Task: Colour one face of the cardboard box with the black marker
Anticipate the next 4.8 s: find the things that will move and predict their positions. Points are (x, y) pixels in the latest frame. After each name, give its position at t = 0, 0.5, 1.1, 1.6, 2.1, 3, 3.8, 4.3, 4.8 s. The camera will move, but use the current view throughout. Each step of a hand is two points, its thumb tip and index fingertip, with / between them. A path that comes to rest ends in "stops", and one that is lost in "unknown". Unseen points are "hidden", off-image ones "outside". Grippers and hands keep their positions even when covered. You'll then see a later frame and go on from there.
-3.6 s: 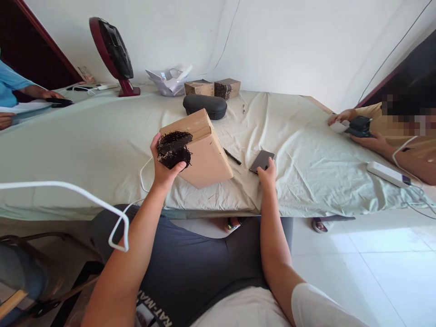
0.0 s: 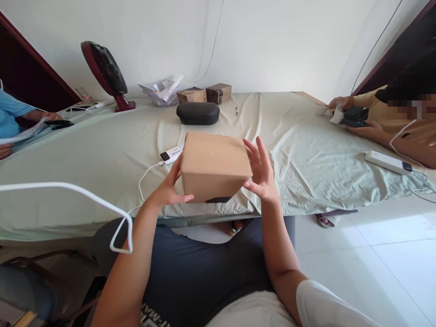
cardboard box with a black-coloured corner: (215, 166) (198, 163) (206, 161) (215, 170) (218, 143) (205, 177) (196, 167) (208, 159) (210, 162)
left hand: (194, 195)/(186, 158) (192, 189)/(192, 173) (174, 167)/(184, 159) (192, 197)/(194, 174) (172, 174)/(184, 156) (171, 167)/(166, 153) (179, 179)/(171, 147) (189, 190)/(175, 149) (195, 193)/(178, 152)
right hand: (244, 186)/(258, 133) (227, 191)/(243, 141) (235, 197)/(243, 141) (247, 183)/(259, 135) (239, 182)/(268, 136) (228, 188)/(218, 169) (217, 189)/(225, 151) (214, 187)/(213, 166) (250, 161)/(248, 145)

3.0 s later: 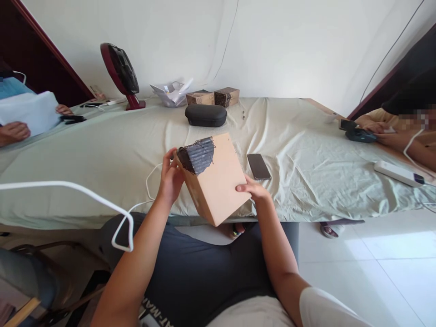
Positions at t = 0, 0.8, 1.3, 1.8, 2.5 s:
cardboard box with a black-coloured corner: (213, 177) (204, 167) (216, 160) (217, 163) (215, 166)
left hand: (181, 166)/(176, 151) (188, 177)/(182, 146) (197, 189)/(185, 148) (201, 193)/(187, 152) (203, 190)/(200, 170)
right hand: (234, 189)/(224, 170) (223, 190)/(233, 152) (220, 188)/(220, 167) (257, 163)/(256, 149) (257, 165)/(255, 162)

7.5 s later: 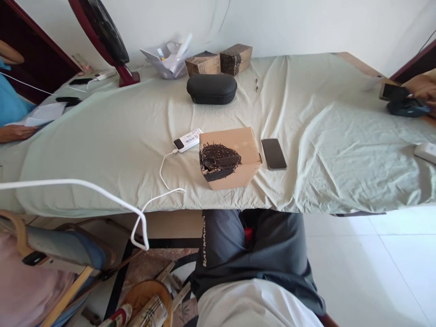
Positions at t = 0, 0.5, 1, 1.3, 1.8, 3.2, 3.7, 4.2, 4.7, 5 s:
cardboard box with a black-coloured corner: (230, 158) (230, 158) (230, 158) (230, 158) (225, 155) hidden (229, 156) (220, 150) (212, 144) (214, 146)
black marker: hidden hidden hidden (255, 160) (257, 142) (249, 123) (246, 118) (269, 154) (258, 165) (254, 160)

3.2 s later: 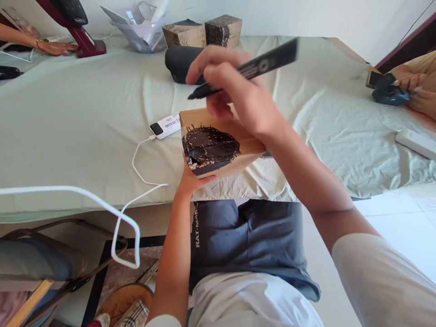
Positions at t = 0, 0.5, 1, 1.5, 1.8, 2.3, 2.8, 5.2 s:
cardboard box with a black-coloured corner: hidden (217, 141) (207, 135) (197, 128) (200, 129) stops
black marker: (245, 69) (239, 68) (265, 136) (250, 153) (247, 147) (248, 150) (251, 152) (251, 152)
dark smartphone: (266, 141) (266, 141) (266, 141) (266, 141) (266, 141) (266, 141) (264, 139) (233, 161)
right hand: (212, 68)/(210, 98) (206, 87)/(210, 93) (265, 131)/(258, 123) (257, 161)/(251, 154) (246, 152)/(243, 146) (236, 143)/(237, 143) (258, 141)/(271, 135) (254, 142)/(238, 151)

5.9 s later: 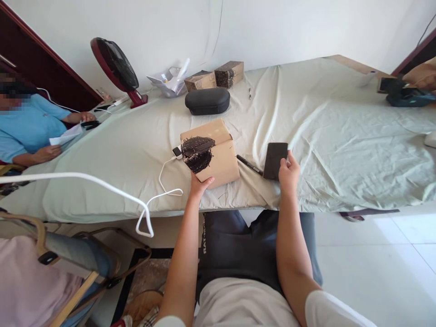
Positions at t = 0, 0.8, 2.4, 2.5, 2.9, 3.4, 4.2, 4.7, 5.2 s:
cardboard box with a black-coloured corner: (210, 153) (212, 152) (232, 168) (228, 166) (221, 167) (223, 170) (218, 163) (223, 167) (213, 166)
left hand: (214, 177)/(201, 164) (215, 182)/(214, 173) unknown
right hand: (283, 159)/(285, 151) (240, 190)/(255, 141) (250, 198)/(277, 131) (250, 198)/(279, 130) (236, 198)/(260, 137) (261, 204)/(277, 134) (246, 192)/(269, 134) (266, 176)/(268, 134) (270, 180)/(266, 134)

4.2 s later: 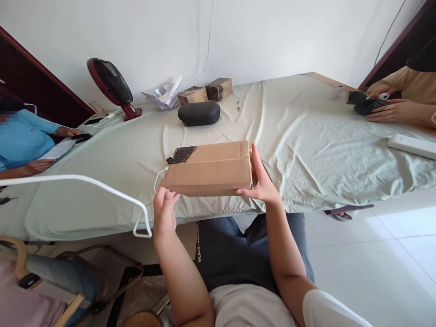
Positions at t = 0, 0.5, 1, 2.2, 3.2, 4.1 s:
cardboard box with a black-coloured corner: (208, 169) (213, 173) (205, 173) (200, 181) stops
black marker: hidden hidden (246, 179) (237, 171) (235, 171) (202, 133)
left hand: (169, 188)/(175, 173) (177, 187)/(171, 170) (176, 178)/(169, 174) (181, 191)/(186, 195) (179, 185)/(186, 193) (181, 185)/(183, 195)
right hand: (235, 195)/(253, 142) (250, 179)/(253, 142) (254, 182)/(249, 141) (233, 175)/(234, 165) (235, 172)/(232, 172) (182, 138)/(180, 142)

